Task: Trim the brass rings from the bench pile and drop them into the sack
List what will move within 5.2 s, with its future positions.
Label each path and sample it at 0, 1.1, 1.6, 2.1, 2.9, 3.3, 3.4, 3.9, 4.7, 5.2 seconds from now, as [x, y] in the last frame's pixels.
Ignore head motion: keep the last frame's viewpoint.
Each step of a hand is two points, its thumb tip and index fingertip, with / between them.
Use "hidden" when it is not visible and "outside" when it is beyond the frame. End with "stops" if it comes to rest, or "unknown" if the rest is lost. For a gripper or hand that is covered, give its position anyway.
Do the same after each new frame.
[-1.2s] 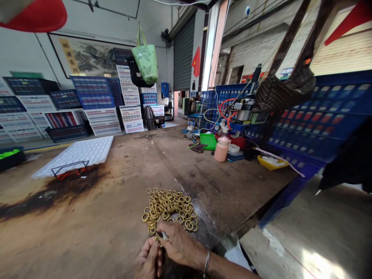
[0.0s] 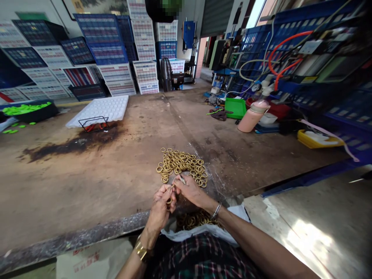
small trimming knife: [182, 180] [175, 191] [164, 171] [156, 173] [175, 185] [182, 184] [183, 183] [184, 183] [177, 191] [181, 179]
bunch of brass rings: [169, 203] hidden [157, 206] [151, 204] hidden hidden hidden hidden hidden [166, 210]
left hand: [172, 188]/[174, 191] [170, 191]/[170, 200] [158, 190]/[160, 196] [153, 191]/[153, 194] [166, 188]/[167, 189] [174, 190]/[174, 196] [175, 189]/[175, 196] [175, 190]/[176, 195] [172, 190]/[173, 198] [167, 192]/[168, 200]
right hand: [176, 180]/[176, 187] [178, 192]/[175, 192] [165, 174]/[163, 170] [161, 172]/[159, 171] [171, 184]/[171, 189] [177, 185]/[180, 195] [177, 185]/[180, 193] [177, 183]/[175, 188] [179, 193]/[176, 192] [184, 182]/[182, 178]

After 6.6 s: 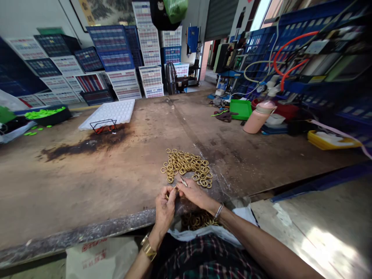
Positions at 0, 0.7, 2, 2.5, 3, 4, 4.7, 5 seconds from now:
small trimming knife: [184, 182] [186, 184] [171, 145] [166, 147] [161, 149] [190, 196] [195, 196] [194, 195]
bunch of brass rings: hidden hidden [166, 206] [167, 200] [167, 201] hidden hidden [185, 224]
left hand: [176, 189]/[177, 195] [176, 189]/[176, 194] [169, 189]/[170, 193] [168, 190]/[172, 190] [169, 191]/[171, 193] [185, 207]/[191, 215] [189, 207]/[189, 213] [188, 202]/[188, 208]
right hand: [178, 183]/[181, 192] [179, 183]/[177, 187] [172, 148]/[171, 148] [169, 149]/[168, 149] [166, 150]/[163, 149] [183, 197]/[188, 208] [187, 198]/[191, 203] [186, 197]/[187, 203]

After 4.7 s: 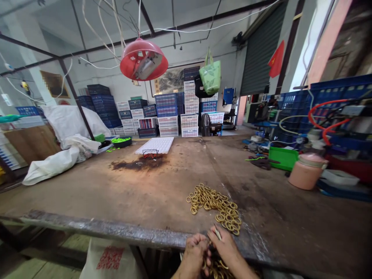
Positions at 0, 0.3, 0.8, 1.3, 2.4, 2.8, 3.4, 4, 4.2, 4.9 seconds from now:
small trimming knife: [217, 232] [217, 232] [220, 227] [217, 227] [210, 236] [224, 220] [222, 215] [236, 226] [234, 233] [235, 240]
bunch of brass rings: hidden [203, 253] hidden hidden hidden outside hidden hidden hidden hidden
brass ring: [208, 238] [206, 232] [210, 230] [208, 231] [209, 235] hidden hidden hidden hidden hidden
brass ring: hidden hidden hidden hidden hidden hidden hidden [224, 227] [220, 238] [223, 242]
left hand: [209, 235]/[209, 245] [208, 231]/[208, 239] [212, 231]/[213, 235] [209, 230]/[208, 237] [210, 238]/[208, 248] [219, 262]/[218, 266] [223, 266]/[219, 262] [224, 254]/[224, 255] [220, 243]/[219, 235] [223, 241]/[224, 252]
right hand: [208, 230]/[212, 240] [207, 229]/[209, 238] [211, 225]/[211, 233] [209, 225]/[210, 235] [218, 242]/[211, 240] [225, 225]/[221, 217] [223, 219]/[223, 214] [227, 225]/[225, 224] [223, 232]/[222, 234] [225, 236]/[225, 248]

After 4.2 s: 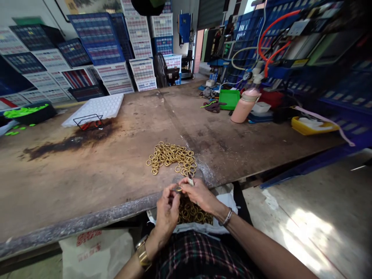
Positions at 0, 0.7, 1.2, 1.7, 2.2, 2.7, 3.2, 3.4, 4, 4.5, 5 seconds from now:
small trimming knife: [190, 181] [191, 185] [182, 196] [182, 196] [189, 180] [189, 175] [183, 180] [182, 180] [179, 175] [179, 172] [174, 182]
brass ring: [178, 190] [181, 192] [178, 194] [177, 195] [178, 199] [171, 203] hidden hidden hidden hidden hidden
brass ring: hidden hidden hidden hidden hidden [182, 171] [174, 179] [172, 180] [172, 182] stops
left hand: [178, 194]/[177, 187] [180, 193]/[182, 200] [177, 193]/[179, 200] [178, 196]/[179, 204] [180, 196]/[182, 202] [172, 188]/[172, 193] [169, 178]/[169, 177] [170, 179]/[170, 181] [172, 181]/[173, 185] [170, 181]/[173, 186] [167, 182]/[170, 188]
right hand: [181, 185]/[180, 185] [183, 186]/[183, 195] [184, 197]/[181, 198] [183, 198]/[181, 199] [191, 183]/[188, 178] [191, 177]/[186, 172] [177, 180]/[176, 183] [175, 181]/[174, 185] [172, 176]/[175, 182] [172, 174]/[173, 181] [176, 183]/[173, 185]

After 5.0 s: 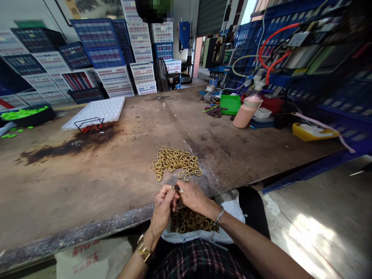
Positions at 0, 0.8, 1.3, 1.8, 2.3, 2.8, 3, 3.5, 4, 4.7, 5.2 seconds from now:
small trimming knife: [180, 189] [185, 188] [184, 188] [188, 183] [188, 183] [181, 194] [180, 196] [180, 176] [179, 174] [180, 181] [185, 179]
brass ring: [175, 189] [160, 204] [163, 204] hidden hidden hidden hidden hidden hidden hidden hidden
brass ring: [181, 176] [178, 194] [178, 193] [178, 192] [178, 192] [177, 195] [177, 196] [167, 213] [164, 205] hidden hidden
left hand: [173, 189]/[176, 196] [161, 188]/[162, 196] [166, 190]/[165, 194] [179, 194]/[180, 197] [178, 193]/[179, 199] [176, 194]/[176, 202] [176, 196]/[176, 205] [169, 198]/[169, 204] [167, 192]/[166, 195] [178, 186]/[176, 192] [179, 185]/[180, 190]
right hand: [181, 190]/[178, 192] [182, 190]/[180, 184] [182, 190]/[180, 190] [180, 188]/[182, 193] [181, 185]/[183, 195] [182, 196]/[180, 196] [181, 197]/[179, 197] [183, 179]/[181, 174] [181, 177]/[180, 172] [177, 181]/[177, 185] [179, 180]/[181, 188]

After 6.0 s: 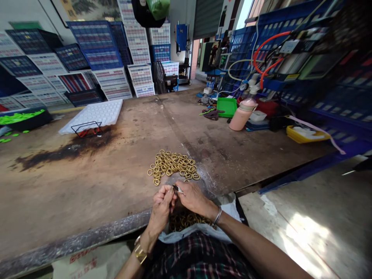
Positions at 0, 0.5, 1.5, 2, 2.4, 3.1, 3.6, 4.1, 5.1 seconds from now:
small trimming knife: [178, 189] [178, 187] [183, 173] [181, 179] [180, 180] [182, 184] [179, 187] [177, 193] [182, 173]
brass ring: [173, 188] [174, 192] [165, 199] hidden hidden hidden hidden hidden hidden
brass ring: hidden hidden hidden [172, 186] [170, 189] [172, 189] [174, 193] [173, 193] [166, 203]
left hand: [173, 188]/[174, 195] [176, 195]/[176, 203] [166, 185]/[166, 189] [169, 190]/[171, 184] [169, 190]/[170, 195] [171, 191]/[173, 196] [174, 195]/[174, 203] [171, 192]/[173, 199] [169, 191]/[168, 192]
right hand: [180, 191]/[177, 192] [183, 191]/[179, 190] [182, 174]/[178, 174] [173, 185]/[173, 186] [172, 184]/[172, 189] [176, 184]/[174, 190] [182, 190]/[179, 189] [180, 195]/[176, 193] [184, 176]/[183, 172]

